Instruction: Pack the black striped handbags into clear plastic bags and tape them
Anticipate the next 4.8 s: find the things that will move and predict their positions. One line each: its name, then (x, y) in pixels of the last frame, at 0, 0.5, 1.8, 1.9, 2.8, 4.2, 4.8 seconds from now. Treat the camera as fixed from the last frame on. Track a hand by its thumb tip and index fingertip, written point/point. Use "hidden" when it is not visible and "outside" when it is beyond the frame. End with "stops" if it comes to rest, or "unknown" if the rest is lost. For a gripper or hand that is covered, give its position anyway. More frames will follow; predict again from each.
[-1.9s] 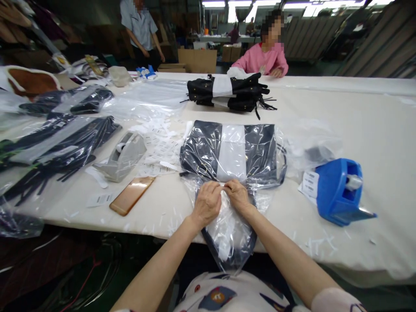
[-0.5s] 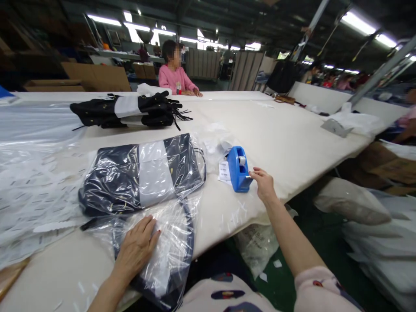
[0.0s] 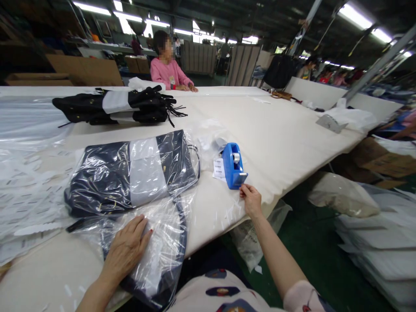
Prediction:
right hand: (243, 185)/(243, 187) (227, 201)/(227, 200) (143, 211)/(146, 209) (144, 210)/(144, 208) (144, 203)/(144, 193) (246, 176)/(247, 177) (230, 195)/(231, 195)

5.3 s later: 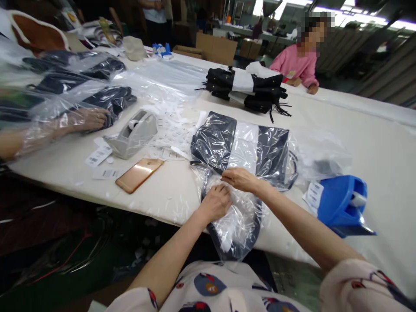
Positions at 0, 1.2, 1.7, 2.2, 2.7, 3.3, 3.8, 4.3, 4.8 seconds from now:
left hand: (232, 203)/(232, 192) (231, 202)/(231, 193) (229, 199)/(229, 195) (236, 219)/(237, 207) (236, 216)/(239, 205) (235, 217)/(237, 207) stops
right hand: (222, 179)/(224, 181) (229, 164)/(232, 163) (233, 190)/(229, 187) (261, 191)/(258, 184) (363, 212)/(357, 217) (360, 239)/(355, 239) (310, 225)/(305, 224) (246, 179)/(247, 181) (246, 174)/(249, 167)

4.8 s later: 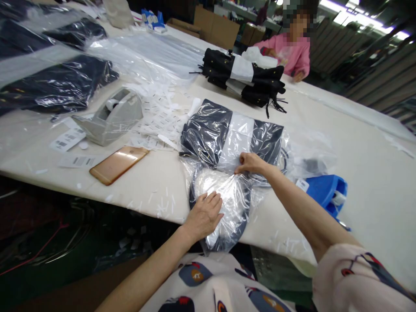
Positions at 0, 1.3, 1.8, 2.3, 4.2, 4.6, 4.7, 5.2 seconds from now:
black striped handbag in clear plastic bag: (232, 159) (239, 161) (239, 161) (236, 163) (228, 159) (231, 161) (234, 163) (240, 166)
left hand: (223, 215)/(224, 201) (226, 224)/(228, 210) stops
right hand: (238, 170)/(241, 162) (351, 217)/(342, 219) (346, 239)/(338, 236) (320, 233)/(315, 229) (211, 185)/(218, 174) (217, 186)/(222, 183) (219, 185)/(223, 181) (241, 215)/(235, 206)

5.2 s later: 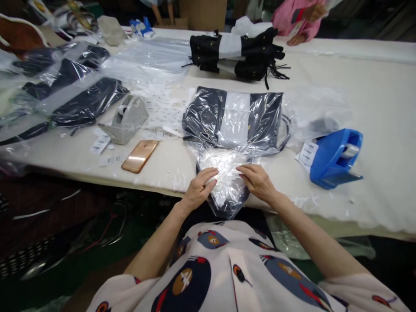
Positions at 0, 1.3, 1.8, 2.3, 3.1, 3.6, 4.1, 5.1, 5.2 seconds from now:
left hand: (214, 183)/(219, 174) (220, 195)/(221, 193) (221, 206)/(230, 202) (220, 200)/(230, 198) (220, 200)/(230, 198) (220, 199)/(230, 198) (222, 202)/(230, 199) stops
right hand: (240, 178)/(234, 171) (232, 195)/(233, 200) (232, 195)/(232, 200) (360, 166)/(360, 170) (350, 162)/(355, 166) (348, 183)/(341, 185) unknown

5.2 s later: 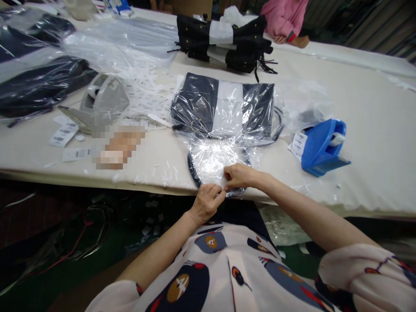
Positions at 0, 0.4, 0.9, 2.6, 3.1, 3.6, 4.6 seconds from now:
black striped handbag in clear plastic bag: (225, 124) (228, 125) (231, 125) (208, 140) (210, 134) (232, 150) (242, 145)
left hand: (221, 195)/(227, 193) (221, 195)/(225, 193) (220, 192)/(226, 189) (129, 199)/(140, 189) (148, 173)/(142, 170) unknown
right hand: (226, 189)/(227, 181) (231, 195)/(227, 189) (236, 194)/(226, 189) unknown

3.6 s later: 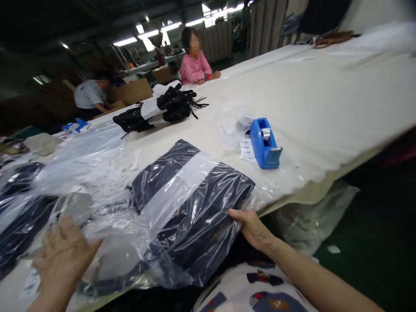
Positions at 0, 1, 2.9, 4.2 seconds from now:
black striped handbag in clear plastic bag: (176, 208) (182, 199) (188, 200) (178, 206)
right hand: (231, 210)/(227, 203) (232, 212)/(223, 192) unknown

